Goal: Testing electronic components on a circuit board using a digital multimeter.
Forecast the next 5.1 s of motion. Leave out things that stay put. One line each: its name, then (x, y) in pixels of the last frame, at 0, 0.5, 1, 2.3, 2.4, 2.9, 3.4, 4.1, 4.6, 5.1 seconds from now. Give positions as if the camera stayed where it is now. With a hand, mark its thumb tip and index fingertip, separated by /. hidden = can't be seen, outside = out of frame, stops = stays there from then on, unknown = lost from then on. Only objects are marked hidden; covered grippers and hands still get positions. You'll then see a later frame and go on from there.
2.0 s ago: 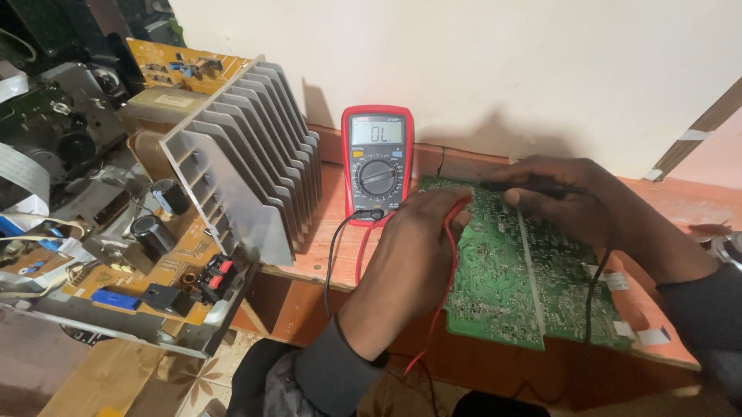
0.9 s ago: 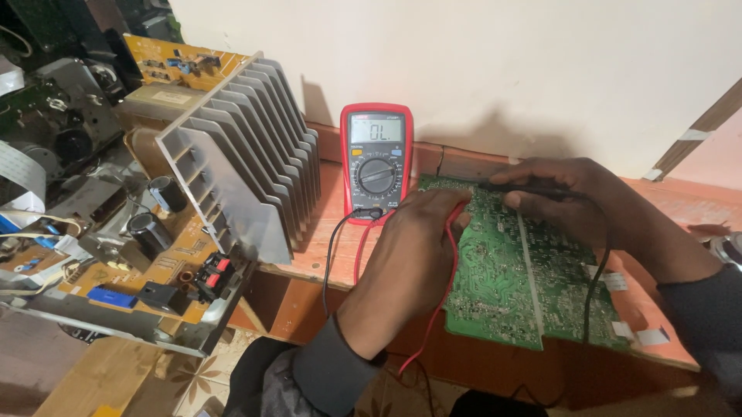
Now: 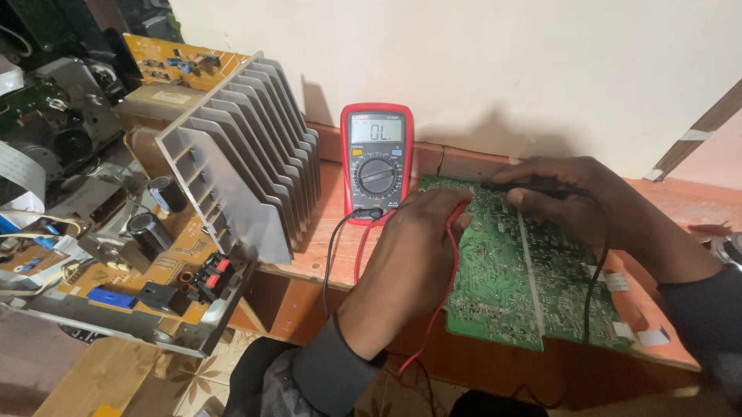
red multimeter test probe: (457, 211) (456, 211) (456, 212) (457, 215) (458, 213) (459, 214) (447, 214) (429, 221) stops
black multimeter test probe: (524, 188) (529, 180) (530, 182) (512, 170) (512, 151) (517, 157) (517, 169) (533, 172) (521, 180) (530, 182)
left hand: (458, 222)/(471, 197) (462, 219)/(470, 197) (462, 220)/(472, 198) (457, 220)/(474, 197) (448, 221)/(475, 193) (464, 220)/(476, 200) (460, 221)/(470, 198) (439, 230)/(447, 209) (439, 222)/(451, 209) (438, 222)/(450, 213)
right hand: (510, 199)/(488, 183) (512, 194)/(492, 176) (512, 195)/(495, 183) (486, 181)/(494, 186) (478, 168)/(491, 184) (486, 168)/(492, 183) (489, 175)/(489, 184) (494, 174)/(493, 188) (496, 192)/(488, 185) (496, 186)/(486, 186)

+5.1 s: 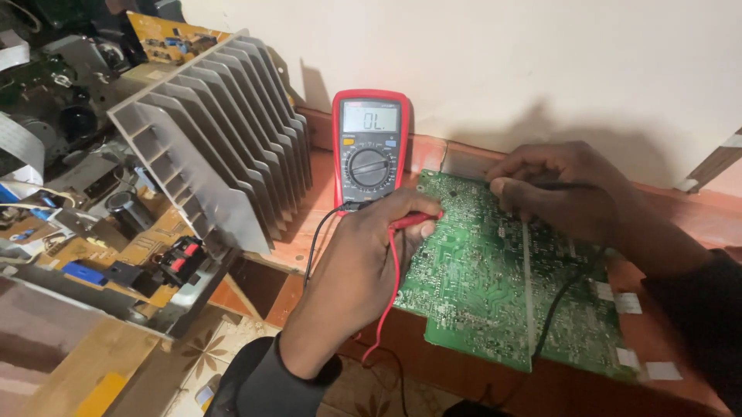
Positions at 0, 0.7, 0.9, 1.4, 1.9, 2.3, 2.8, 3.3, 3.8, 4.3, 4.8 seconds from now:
red multimeter test probe: (414, 219) (420, 232) (435, 234) (467, 223) (468, 230) (465, 231) stops
black multimeter test probe: (536, 186) (533, 183) (535, 181) (538, 180) (565, 185) (562, 183) (565, 187) stops
left hand: (419, 225)/(435, 216) (427, 239)/(454, 215) (434, 245)/(472, 219) (479, 235)/(505, 219) (485, 242)/(504, 232) (486, 241)/(499, 240) (485, 239)/(499, 239) stops
right hand: (497, 189)/(488, 188) (497, 189)/(490, 192) (494, 186)/(488, 194) (501, 188)/(496, 195) (517, 210)/(519, 216) (514, 209)/(518, 216) (516, 212)/(519, 219) stops

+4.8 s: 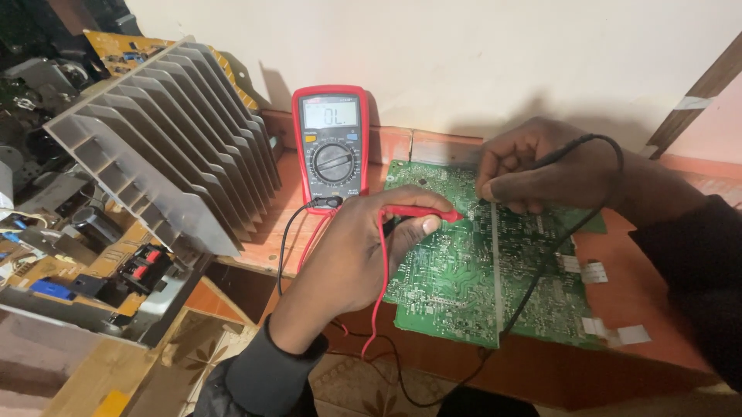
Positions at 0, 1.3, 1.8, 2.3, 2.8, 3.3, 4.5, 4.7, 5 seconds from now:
red multimeter test probe: (421, 212) (422, 213) (423, 214) (423, 214) (422, 215) (423, 214) (464, 211) (461, 209) (457, 207)
black multimeter test probe: (532, 167) (532, 170) (534, 171) (534, 172) (533, 174) (534, 173) (582, 175) stops
left hand: (438, 215)/(456, 219) (438, 218)/(458, 219) (436, 220)/(459, 219) (430, 216)/(457, 219) (431, 215)/(457, 220) (434, 215)/(458, 218) (480, 217)/(498, 215) (477, 216)/(497, 216) (468, 214)/(491, 210)
right hand: (484, 195)/(488, 202) (479, 203)/(489, 209) (479, 203)/(486, 209) (479, 206)/(487, 212) (479, 207)/(486, 214) (480, 207)/(486, 213) (550, 210)/(532, 214) stops

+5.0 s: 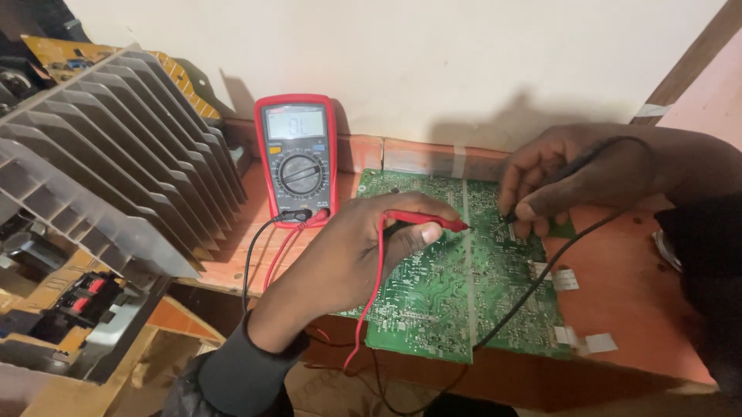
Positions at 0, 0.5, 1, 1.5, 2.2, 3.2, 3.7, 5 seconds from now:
red multimeter test probe: (425, 219) (423, 220) (424, 221) (423, 222) (425, 222) (428, 223) (428, 223) (408, 212)
black multimeter test probe: (550, 181) (555, 182) (556, 181) (555, 180) (553, 182) (553, 179) (548, 184) (510, 170)
left hand: (436, 227)/(460, 220) (432, 226)/(456, 226) (433, 226)/(456, 227) (431, 226)/(456, 228) (434, 229)/(458, 227) (441, 232)/(463, 235) (439, 233)/(463, 230) (418, 217)/(439, 210)
right hand: (521, 217)/(506, 219) (528, 212)/(505, 216) (532, 210)/(502, 211) (529, 211)/(501, 211) (529, 212)/(501, 212) (520, 218)/(502, 216) (519, 220)/(504, 220) (486, 189)/(463, 182)

